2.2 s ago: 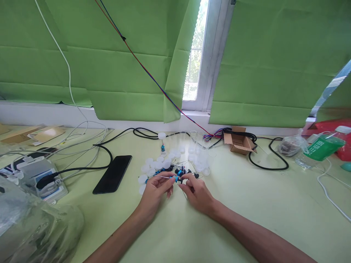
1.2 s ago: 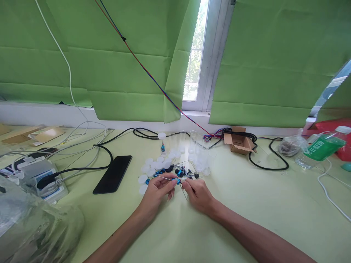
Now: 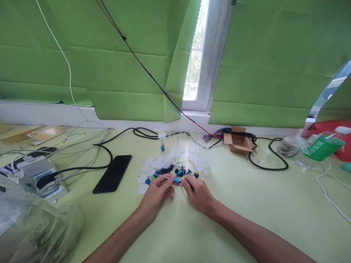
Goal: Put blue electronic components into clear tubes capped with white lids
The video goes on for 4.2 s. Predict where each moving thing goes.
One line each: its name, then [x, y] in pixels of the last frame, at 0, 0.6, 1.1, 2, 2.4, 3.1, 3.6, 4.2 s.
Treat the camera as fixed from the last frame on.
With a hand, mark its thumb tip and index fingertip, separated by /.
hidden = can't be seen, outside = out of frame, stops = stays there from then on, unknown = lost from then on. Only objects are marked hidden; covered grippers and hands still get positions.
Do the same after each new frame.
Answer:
right hand: [183, 181]/[183, 189] [182, 182]/[182, 181] [180, 185]/[179, 181] [181, 184]/[183, 191] [179, 187]/[179, 181] [181, 184]/[179, 187] [179, 185]/[179, 181] [180, 185]/[180, 188]

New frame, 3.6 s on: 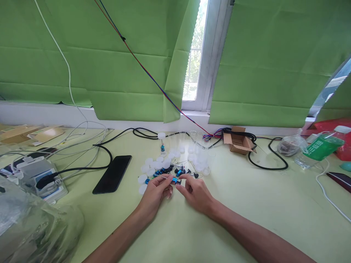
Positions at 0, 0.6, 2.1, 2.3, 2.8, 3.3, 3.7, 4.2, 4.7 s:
right hand: [178, 185]/[178, 181] [179, 185]/[180, 188] [179, 185]/[185, 192] [179, 184]/[187, 193] [176, 188]/[179, 183] [178, 185]/[185, 193] [179, 185]/[188, 194] [177, 186]/[181, 191] [178, 186]/[183, 192]

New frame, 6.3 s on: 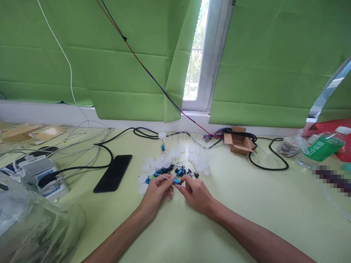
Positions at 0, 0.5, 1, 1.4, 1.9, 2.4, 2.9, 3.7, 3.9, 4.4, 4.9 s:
right hand: [179, 186]/[180, 186] [181, 184]/[184, 194] [177, 188]/[179, 181] [178, 187]/[181, 190] [180, 184]/[186, 195] [176, 187]/[179, 184] [178, 187]/[183, 193] [181, 184]/[183, 194] [178, 188]/[179, 181] [180, 186]/[181, 191] [182, 183]/[185, 196]

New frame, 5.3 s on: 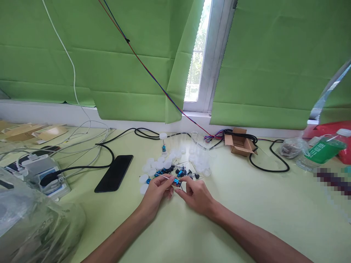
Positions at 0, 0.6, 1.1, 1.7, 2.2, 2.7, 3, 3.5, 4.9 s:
right hand: [178, 190]/[179, 184] [180, 185]/[187, 196] [181, 184]/[182, 194] [177, 188]/[178, 188] [179, 185]/[186, 197] [176, 190]/[177, 182] [178, 189]/[177, 187] [179, 186]/[187, 196] [180, 184]/[186, 197]

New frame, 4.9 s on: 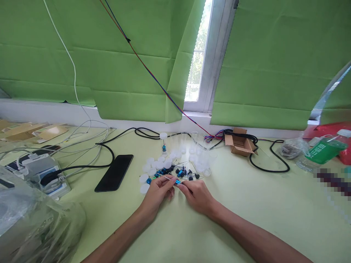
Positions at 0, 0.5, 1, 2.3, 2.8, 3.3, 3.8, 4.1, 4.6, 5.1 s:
right hand: [180, 184]/[186, 196] [177, 188]/[178, 183] [179, 186]/[179, 188] [178, 187]/[179, 189] [181, 183]/[186, 197] [177, 188]/[176, 181] [179, 186]/[180, 192] [181, 184]/[185, 197] [177, 188]/[178, 181] [180, 187]/[180, 183]

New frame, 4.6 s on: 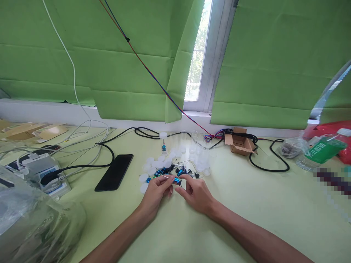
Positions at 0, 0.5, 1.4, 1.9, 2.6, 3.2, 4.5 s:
right hand: [177, 188]/[178, 180] [180, 187]/[180, 183] [181, 183]/[182, 190] [179, 186]/[179, 183] [182, 183]/[185, 194] [178, 186]/[178, 184] [178, 187]/[179, 184]

